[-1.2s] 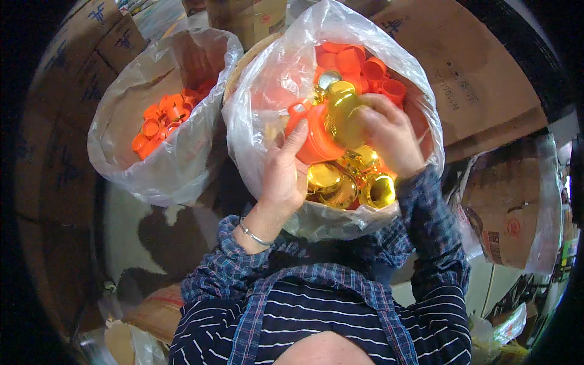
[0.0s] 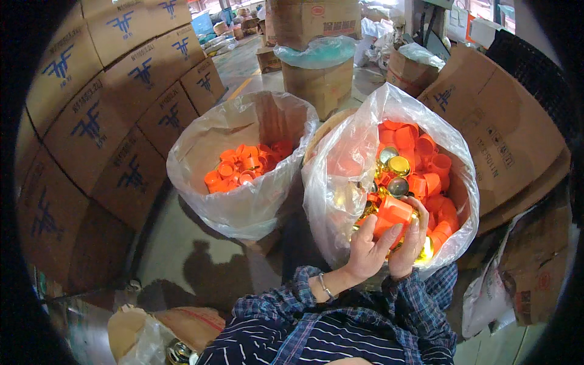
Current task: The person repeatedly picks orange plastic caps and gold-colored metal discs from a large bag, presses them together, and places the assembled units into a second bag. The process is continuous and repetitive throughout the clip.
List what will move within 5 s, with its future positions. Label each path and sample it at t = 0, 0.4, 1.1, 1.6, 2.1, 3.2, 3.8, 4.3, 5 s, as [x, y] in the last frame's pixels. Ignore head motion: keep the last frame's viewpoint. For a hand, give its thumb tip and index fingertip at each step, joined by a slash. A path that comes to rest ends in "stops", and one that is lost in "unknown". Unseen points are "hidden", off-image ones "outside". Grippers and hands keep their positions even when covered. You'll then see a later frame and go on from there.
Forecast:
orange plastic cap with handle: [392, 219] [396, 231] [389, 214] [389, 216] [390, 221] [407, 223] [401, 232] [396, 227] [389, 237]
gold metal disc lid: [411, 224] [415, 242] hidden hidden hidden [420, 235] [410, 250] [394, 250] [395, 256]
left hand: [398, 230]/[389, 222] [414, 256]/[395, 234] [382, 208]/[388, 204] [378, 207]/[388, 204] [381, 208]/[393, 212] [417, 259]/[406, 214] [402, 265]/[390, 228] [398, 255]/[386, 228] [388, 266]/[381, 238]
right hand: [412, 216]/[409, 199] [416, 213]/[401, 201] [407, 210]/[407, 192] [409, 208]/[407, 193] [393, 222]/[398, 199] [432, 206]/[410, 204] [449, 214]/[422, 205] [418, 222]/[412, 205] [405, 244]/[402, 210]

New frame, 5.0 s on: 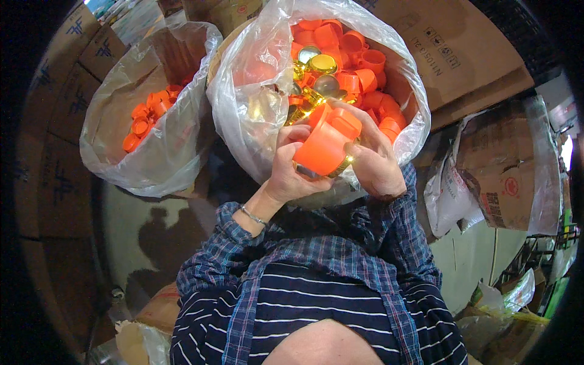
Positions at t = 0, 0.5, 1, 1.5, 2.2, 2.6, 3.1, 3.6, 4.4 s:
orange plastic cap with handle: [327, 141] [312, 146] [278, 149] [274, 149] [275, 151] [276, 156] [299, 134] [298, 137] [194, 99]
gold metal disc lid: [339, 164] [324, 170] [304, 153] [302, 157] [304, 148] [293, 145] [319, 121] [317, 133] [222, 104]
left hand: [334, 177]/[316, 145] [330, 176]/[292, 144] [282, 167]/[283, 151] [286, 156]/[287, 144] [283, 167]/[284, 150] [274, 155]/[287, 140] [288, 134]/[301, 121] [270, 118]/[299, 109] [181, 93]/[187, 96]
right hand: [349, 147]/[336, 106] [330, 143]/[324, 103] [282, 181]/[294, 118] [281, 182]/[291, 127] [292, 166]/[284, 121] [294, 136]/[292, 123] [315, 117]/[309, 100] [316, 126]/[319, 103] [324, 121]/[337, 94]

